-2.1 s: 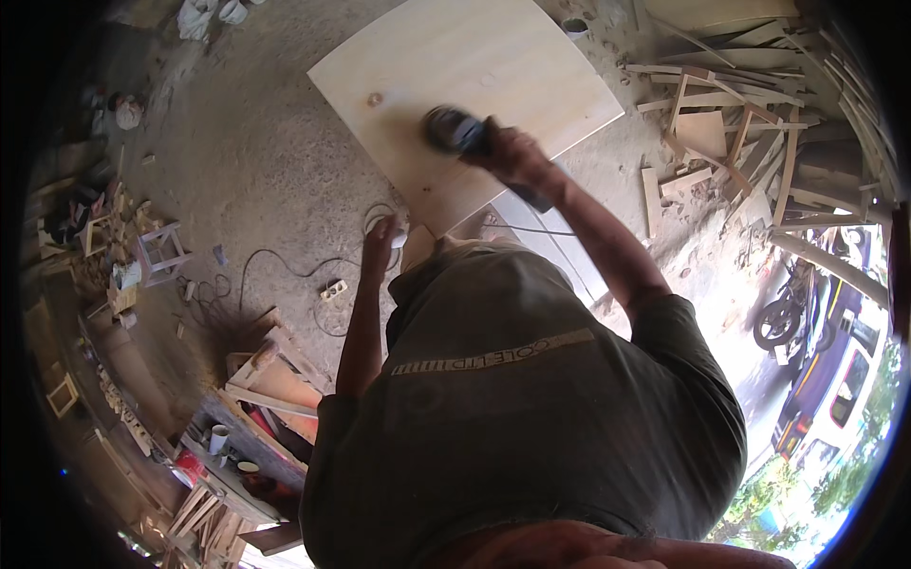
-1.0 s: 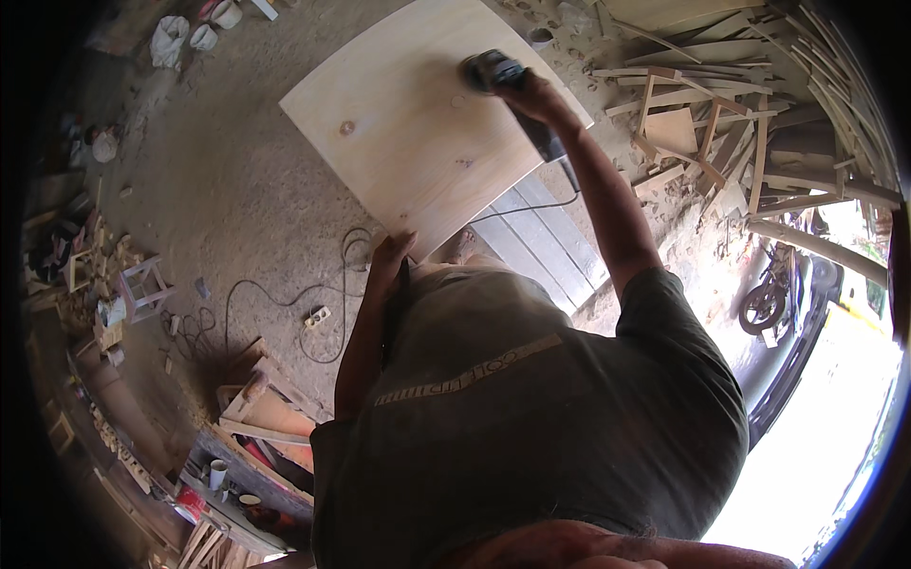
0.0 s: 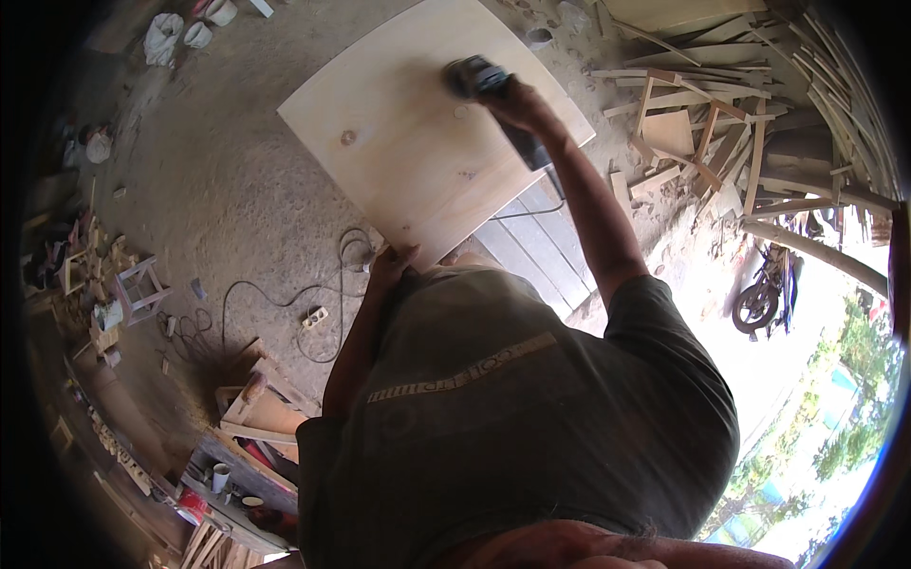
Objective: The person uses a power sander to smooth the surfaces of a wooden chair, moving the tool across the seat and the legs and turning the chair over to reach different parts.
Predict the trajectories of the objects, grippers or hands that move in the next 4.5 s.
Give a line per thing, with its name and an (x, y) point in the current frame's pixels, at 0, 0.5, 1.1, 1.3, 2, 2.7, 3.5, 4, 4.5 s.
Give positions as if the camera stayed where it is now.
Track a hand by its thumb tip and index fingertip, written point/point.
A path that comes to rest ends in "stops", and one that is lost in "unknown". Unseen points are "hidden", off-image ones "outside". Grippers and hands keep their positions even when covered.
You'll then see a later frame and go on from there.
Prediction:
corded power sander: (501, 102) (431, 130) (487, 98) (433, 133) (483, 89) (484, 59) (432, 69) (421, 56) (426, 38)
left hand: (415, 247)/(414, 242) (420, 247)/(415, 244) (421, 247)/(415, 244) (420, 248)/(415, 245) (416, 236)/(398, 227) (447, 187)/(415, 144) stops
right hand: (477, 97)/(500, 94) (403, 136)/(429, 112) (459, 95)/(489, 86) (407, 141)/(435, 116) (455, 88)/(489, 75) (449, 48)/(476, 47) (402, 70)/(436, 53) (388, 54)/(422, 40) (396, 35)/(431, 22)

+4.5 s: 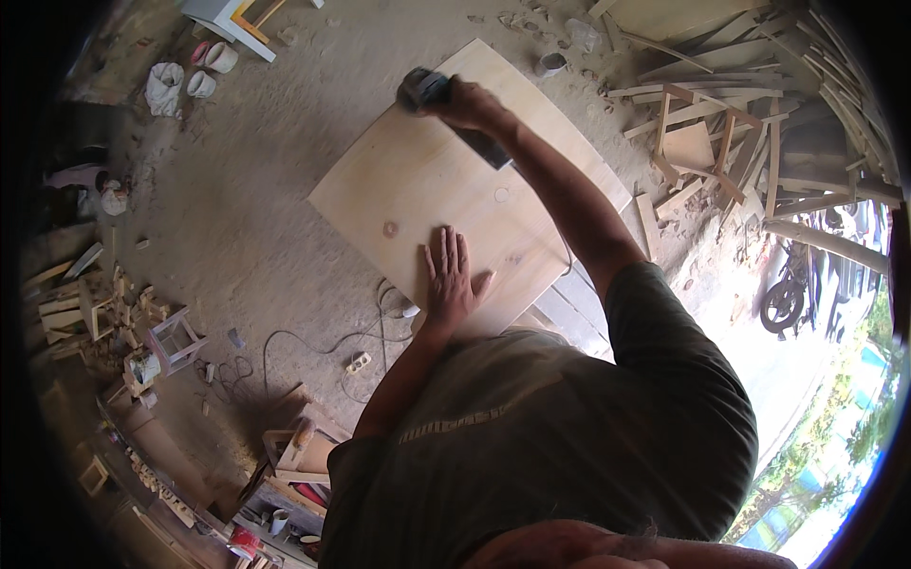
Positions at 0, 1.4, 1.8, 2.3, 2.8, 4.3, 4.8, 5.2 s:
corded power sander: (453, 111) (668, 241) (619, 257) (537, 340) (528, 357) (484, 325) (421, 288) (349, 174)
left hand: (490, 275)/(459, 235) (487, 270)/(456, 233) (481, 264)/(453, 227) (478, 263)/(456, 226) (464, 262)/(436, 232) (405, 416)/(405, 418) (436, 381)/(431, 378) (483, 330)/(465, 313)
right hand: (421, 113)/(453, 88) (666, 221)/(662, 232) (610, 264)/(624, 249) (537, 364)/(546, 326) (533, 375)/(538, 340) (513, 337)/(487, 305) (437, 304)/(412, 269) (330, 204)/(332, 161)

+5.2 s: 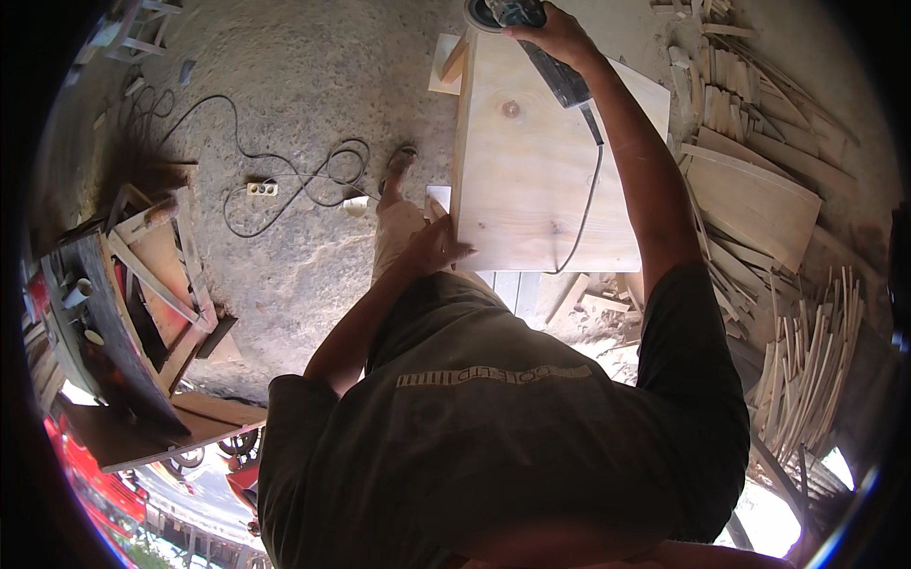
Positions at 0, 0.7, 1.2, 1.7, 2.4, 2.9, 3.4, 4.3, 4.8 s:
corded power sander: (538, 43) (508, 230) (526, 70) (646, 91) (674, 184) (639, 312) (545, 370) (545, 396) (532, 413)
unpainted wooden chair (stool): (555, 159) (555, 159) (555, 159) (555, 159) (555, 159) (555, 159) (548, 159) (576, 156) (618, 146)
left hand: (469, 254)/(456, 226) (369, 263)/(354, 254) (501, 233)/(507, 195) (527, 206)/(531, 154) (522, 202)/(526, 150) (521, 196)/(530, 147) (477, 179)/(443, 128) (490, 130)/(515, 140) (704, 194)/(693, 177)
right hand: (506, 38)/(531, 20) (515, 253)/(516, 210) (498, 65)/(529, 50) (631, 68)/(641, 80) (687, 158)/(672, 166) (650, 296)/(638, 296) (563, 369)/(546, 361) (565, 402)/(552, 387) (550, 422)/(543, 403)

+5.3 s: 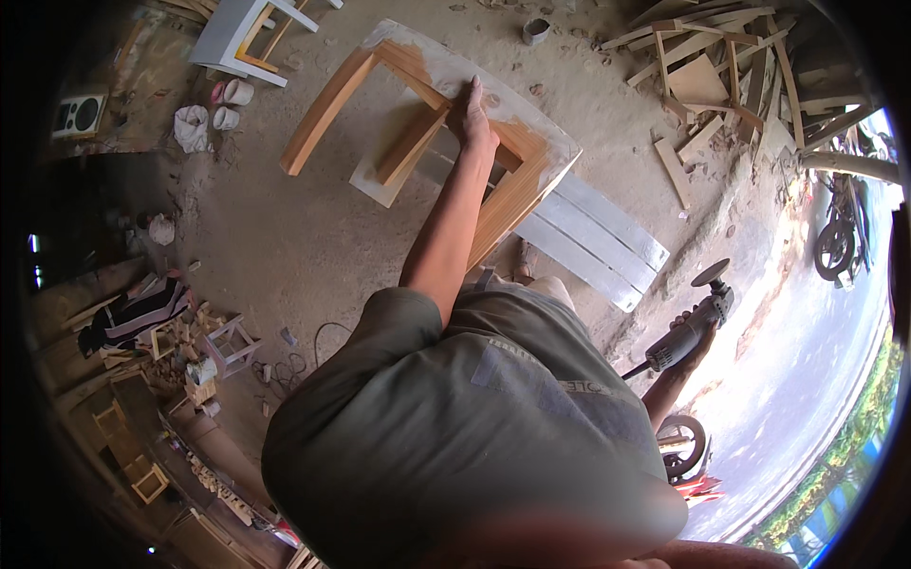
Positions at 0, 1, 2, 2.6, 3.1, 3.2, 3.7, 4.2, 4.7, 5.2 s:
corded power sander: (692, 327) (645, 195) (389, 35) (308, 163) (318, 148) (308, 168) (309, 154) (318, 140) (403, 39) (476, 96)
unpainted wooden chair (stool): (441, 128) (434, 130) (426, 128) (436, 127) (431, 127) (429, 128) (421, 133) (429, 129) (425, 134) (446, 125)
left hand: (476, 76)/(468, 79) (460, 114)/(459, 122) (503, 248)/(477, 205) (499, 251)/(475, 209) (505, 250)/(480, 207) (504, 251)/(478, 206) (502, 252)/(479, 204) (503, 249)/(479, 204) (506, 257)/(477, 207) (325, 111)/(312, 121)
right hand: (715, 320)/(697, 306) (630, 199)/(648, 185) (363, 45)/(382, 29) (295, 185)/(303, 144) (302, 167)/(312, 129) (297, 185)/(303, 146) (301, 174)/(302, 132) (306, 162)/(315, 121) (368, 45)/(397, 33) (443, 94)/(490, 76)

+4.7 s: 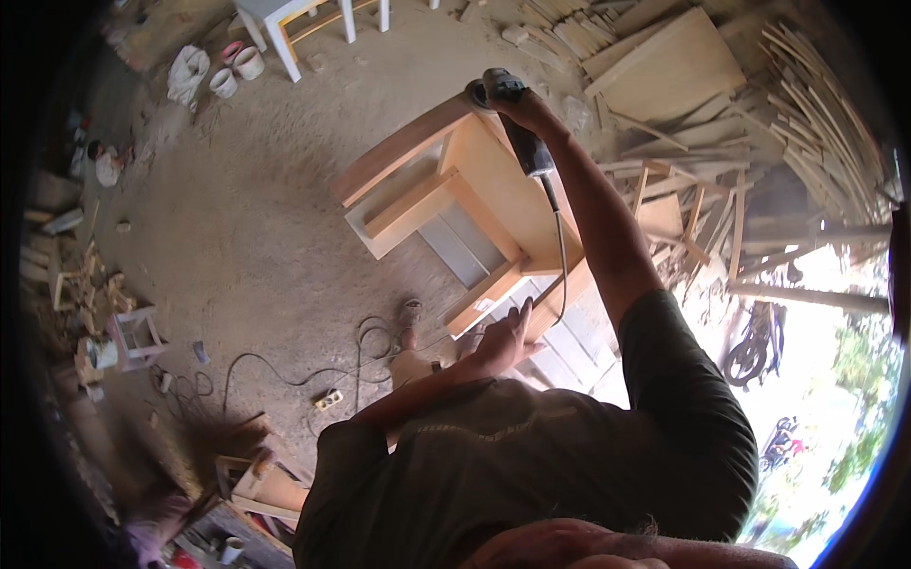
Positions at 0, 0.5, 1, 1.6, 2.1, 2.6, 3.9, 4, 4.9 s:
corded power sander: (515, 118) (568, 206) (595, 239) (501, 119) (596, 255) (584, 249) (591, 315) (584, 325) (594, 321)
unpainted wooden chair (stool): (477, 211) (493, 207) (490, 205) (486, 199) (492, 212) (490, 204) (497, 210) (494, 210) (489, 223)
left hand: (543, 349)/(525, 300) (403, 142)/(373, 142) (413, 155)/(375, 147) (411, 155)/(376, 146) (412, 156)/(374, 148) (399, 140)/(376, 146) (393, 136)/(367, 141) (390, 137)/(363, 141) (385, 173)/(360, 136)
right hand: (487, 105)/(507, 107) (549, 194)/(578, 192) (586, 219)/(605, 232) (477, 106)/(499, 104) (584, 242)/(608, 246) (574, 229)/(596, 241) (580, 314)/(601, 311) (570, 325)/(595, 316) (582, 334)/(599, 305)

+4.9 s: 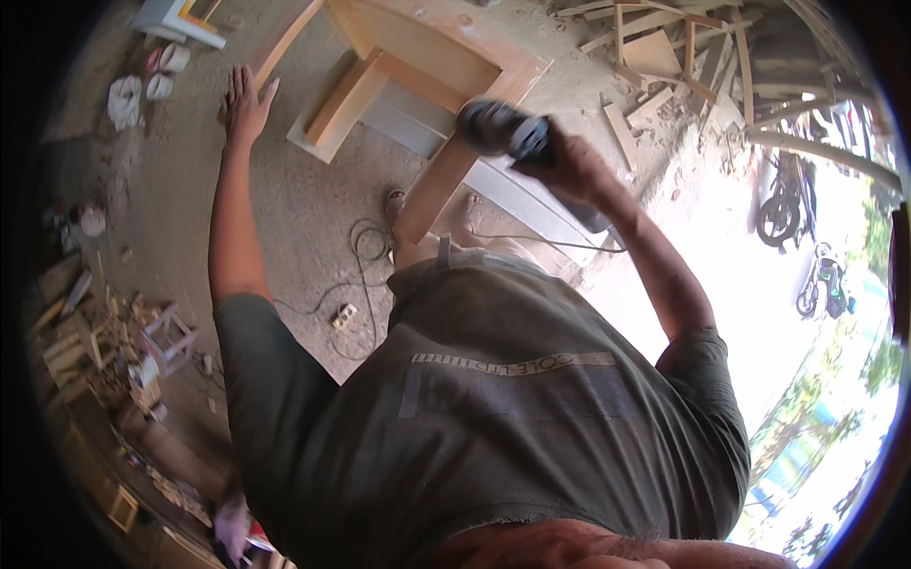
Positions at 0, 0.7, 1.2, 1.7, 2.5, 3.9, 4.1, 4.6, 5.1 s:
corded power sander: (532, 149) (496, 208) (512, 158) (479, 222) (493, 195) outside (283, 62) (323, 7) outside
unpainted wooden chair (stool): (406, 83) (431, 94) (423, 88) (414, 84) (412, 67) (367, 81) (370, 76) stops
left hand: (273, 81)/(241, 63) (279, 77)/(239, 69) (283, 74)/(242, 67) (279, 79)/(241, 64) (257, 101)/(260, 105) (465, 194)/(446, 162) (465, 196)/(442, 161) (468, 194)/(443, 160) (477, 192)/(453, 159)
right hand: (516, 168)/(538, 130) (496, 242)/(492, 182) (504, 184)/(516, 142) (494, 252)/(488, 187) (499, 227)/(512, 171) outside (249, 82)/(269, 57) (290, 18)/(314, 2) outside

